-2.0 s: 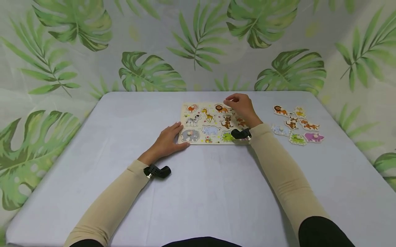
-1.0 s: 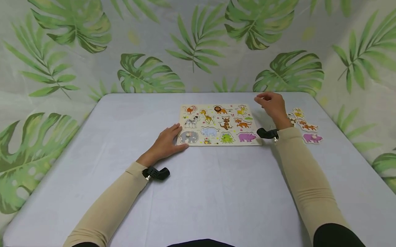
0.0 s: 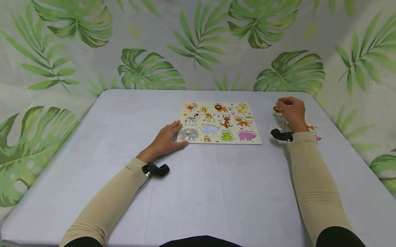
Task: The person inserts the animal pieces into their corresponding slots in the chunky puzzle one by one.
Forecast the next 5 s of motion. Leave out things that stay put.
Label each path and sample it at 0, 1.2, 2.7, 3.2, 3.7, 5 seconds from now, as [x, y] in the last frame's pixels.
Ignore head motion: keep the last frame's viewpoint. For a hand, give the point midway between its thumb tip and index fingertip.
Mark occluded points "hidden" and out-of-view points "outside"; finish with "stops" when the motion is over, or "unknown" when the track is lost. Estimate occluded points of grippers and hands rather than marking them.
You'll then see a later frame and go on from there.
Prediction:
lion puzzle piece: [278, 110] [279, 109] [275, 111] [272, 107] [268, 106] [252, 101]
right hand: [278, 101] [279, 109] [277, 108] [274, 105] [270, 104] [254, 99]

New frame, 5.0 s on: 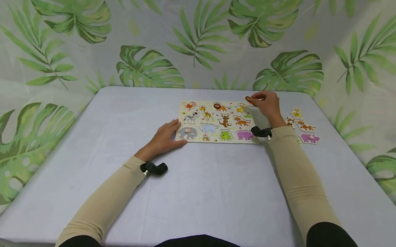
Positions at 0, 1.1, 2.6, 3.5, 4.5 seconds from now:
lion puzzle piece: [251, 100] [232, 100] [220, 102] [218, 106] [219, 106]
right hand: [253, 99] [235, 99] [222, 101] [221, 103] [221, 104]

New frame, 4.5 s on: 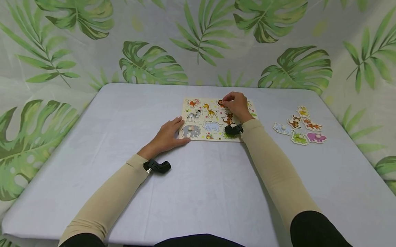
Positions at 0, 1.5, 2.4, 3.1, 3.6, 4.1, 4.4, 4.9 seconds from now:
right hand: [225, 102] [224, 102] [231, 100] [244, 97] [256, 96] [268, 95] [274, 94] [284, 94]

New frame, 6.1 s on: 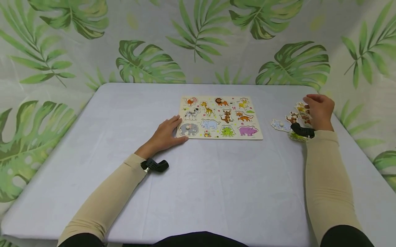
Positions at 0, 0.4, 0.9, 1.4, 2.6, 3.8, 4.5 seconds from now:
right hand: [305, 96] [305, 100] [302, 104] stops

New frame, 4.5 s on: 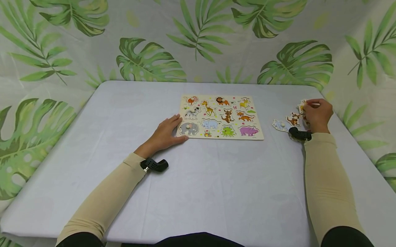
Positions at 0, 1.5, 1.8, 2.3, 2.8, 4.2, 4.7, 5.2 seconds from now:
yellow monkey puzzle piece: [303, 106] [289, 97] [284, 95] [273, 89] [260, 84] [247, 97] [245, 102] [244, 104]
right hand: [306, 104] [292, 95] [287, 93] [276, 88] [264, 83] [250, 94] [249, 97] [248, 99]

